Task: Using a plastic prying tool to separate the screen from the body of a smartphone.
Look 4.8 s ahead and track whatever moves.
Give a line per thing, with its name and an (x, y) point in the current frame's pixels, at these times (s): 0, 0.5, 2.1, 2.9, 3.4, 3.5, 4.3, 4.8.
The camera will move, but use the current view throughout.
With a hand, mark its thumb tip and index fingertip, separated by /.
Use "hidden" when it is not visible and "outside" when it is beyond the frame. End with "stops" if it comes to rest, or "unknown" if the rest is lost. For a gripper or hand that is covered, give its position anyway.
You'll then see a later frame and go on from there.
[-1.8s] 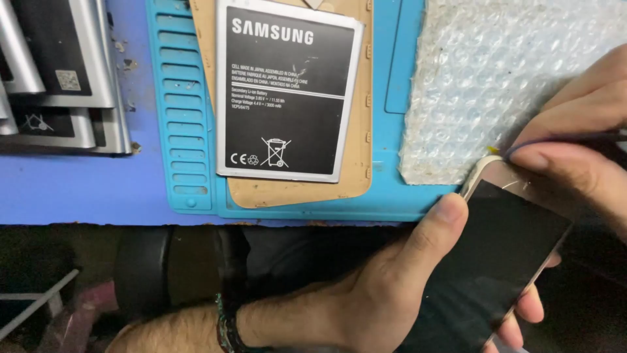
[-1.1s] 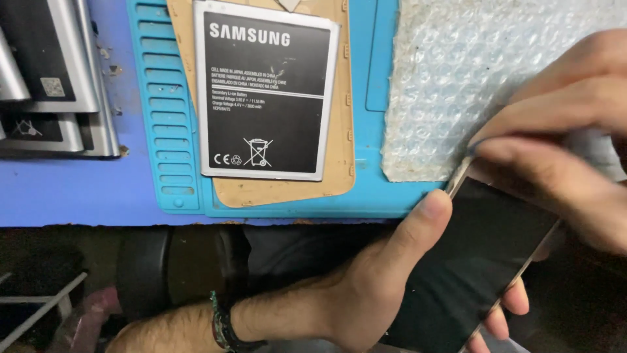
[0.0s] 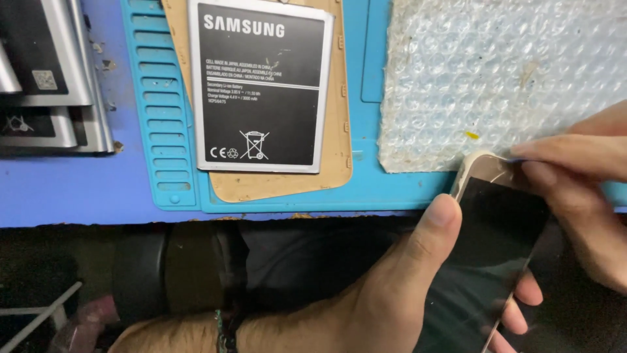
gold smartphone with cracked screen: (478, 265) (483, 272) (479, 263) (479, 262) (471, 259) (471, 259) (467, 256) (466, 258)
blue plastic prying tool: (529, 160) (532, 169) hidden hidden (587, 168) (587, 167) hidden hidden
left hand: (441, 195)/(530, 291) (453, 205)/(527, 294) (455, 193)/(521, 298) (451, 185)/(528, 293) (448, 187)/(521, 292) (447, 189)/(519, 293) (441, 184)/(515, 295) (443, 183)/(516, 288)
right hand: (541, 163)/(519, 153) (544, 196)/(529, 164) (579, 198)/(566, 156) (542, 177)/(537, 158) (521, 162)/(514, 184) (521, 161)/(514, 182) unknown

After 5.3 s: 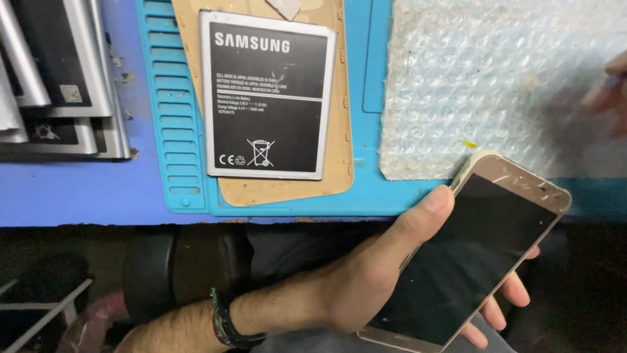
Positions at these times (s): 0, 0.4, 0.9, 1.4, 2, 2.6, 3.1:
gold smartphone with cracked screen: (465, 255) (597, 317) (558, 125) (520, 115) (487, 120) (474, 126) (475, 126)
razor blade with yellow tape: hidden outside outside outside (616, 87) (584, 129) (594, 132)
left hand: (443, 187)/(530, 260) outside (508, 208)/outside (535, 230)/outside (510, 213)/(585, 31) (528, 196)/(601, 18) (542, 191)/(626, 6)
right hand: (599, 74)/(592, 97) outside/(614, 249) outside outside (626, 90)/outside (591, 129)/(572, 121) (594, 152)/(584, 122)

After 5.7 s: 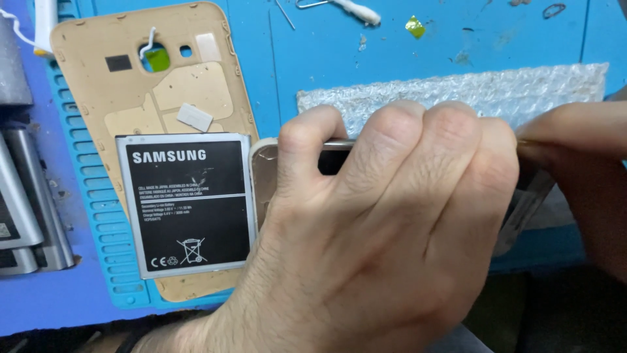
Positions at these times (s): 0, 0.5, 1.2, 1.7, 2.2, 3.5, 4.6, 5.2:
gold smartphone with cracked screen: (394, 201) (409, 196) (396, 200) (388, 202) (386, 200) (384, 199) (381, 202) (385, 206)
razor blade with yellow tape: hidden hidden (559, 146) (553, 140) (545, 152) (538, 137) (510, 134) (553, 106)
left hand: (424, 265)/(470, 145) (422, 264)/(475, 143) (410, 314)/(459, 145) (412, 293)/(436, 159) (420, 281)/(424, 167) (401, 270)/(413, 181) (416, 272)/(417, 178) (409, 264)/(422, 182)

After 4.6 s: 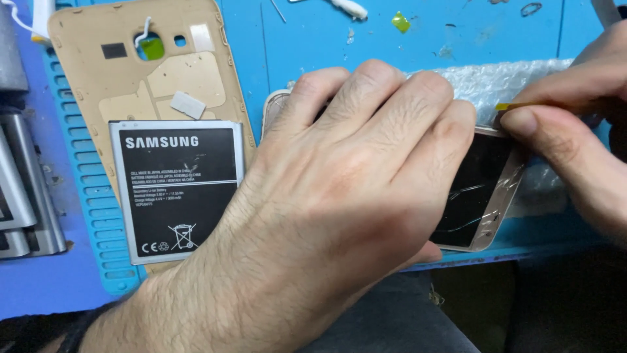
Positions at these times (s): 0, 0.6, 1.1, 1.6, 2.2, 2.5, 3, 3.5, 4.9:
razor blade with yellow tape: (511, 112) (552, 87) (582, 69) (535, 128) (521, 123) (521, 120) (562, 95) (543, 128) (537, 131)
left hand: (421, 243)/(429, 137) (414, 235)/(434, 140) (423, 265)/(439, 139) (416, 264)/(426, 147) (429, 249)/(444, 134) (427, 246)/(440, 134) (449, 225)/(465, 112) (419, 250)/(434, 151) (457, 210)/(480, 121)

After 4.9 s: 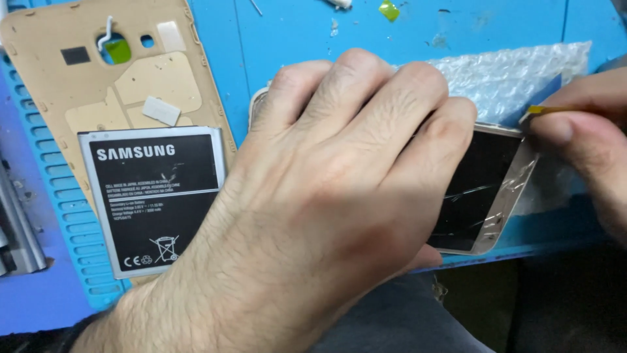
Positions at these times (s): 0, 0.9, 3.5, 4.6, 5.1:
gold smartphone with cracked screen: (387, 172) (391, 171) (398, 167) (391, 169) (403, 157)
razor blade with yellow tape: (539, 115) (520, 106) (544, 79) (539, 96) (538, 80)
left hand: (451, 204)/(473, 107) (430, 212)/(447, 129) (412, 204)/(437, 148) (419, 176)/(446, 140) (398, 181)/(430, 150)
right hand: (539, 122)/(532, 115) (533, 108)/(522, 98) (537, 89)/(524, 45) (547, 97)/(532, 94) unknown

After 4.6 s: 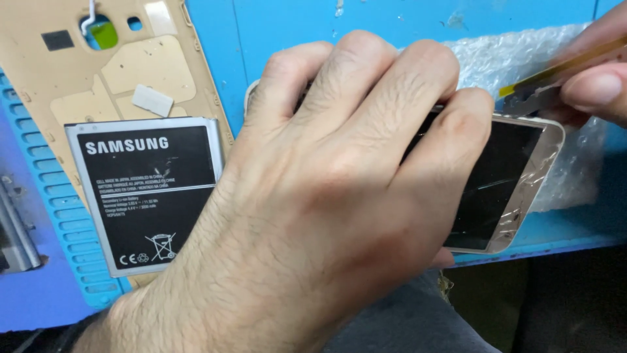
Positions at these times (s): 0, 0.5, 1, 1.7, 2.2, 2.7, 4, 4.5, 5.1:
gold smartphone with cracked screen: (396, 169) (415, 151) hidden (403, 202) (385, 201) (368, 187) (334, 177) (318, 174) hidden
blue plastic prying tool: (509, 103) (509, 103) (567, 115) (591, 121) (558, 125) (536, 134) hidden (615, 92) hidden
razor blade with yellow tape: (554, 86) (556, 67) (560, 30) stops
left hand: (427, 176)/(455, 138) (403, 183)/(439, 148) (579, 229)/(588, 162) (437, 279)/(487, 121) (418, 275)/(396, 112) (433, 255)/(391, 117) (373, 262)/(338, 158) (355, 255)/(334, 166) unknown

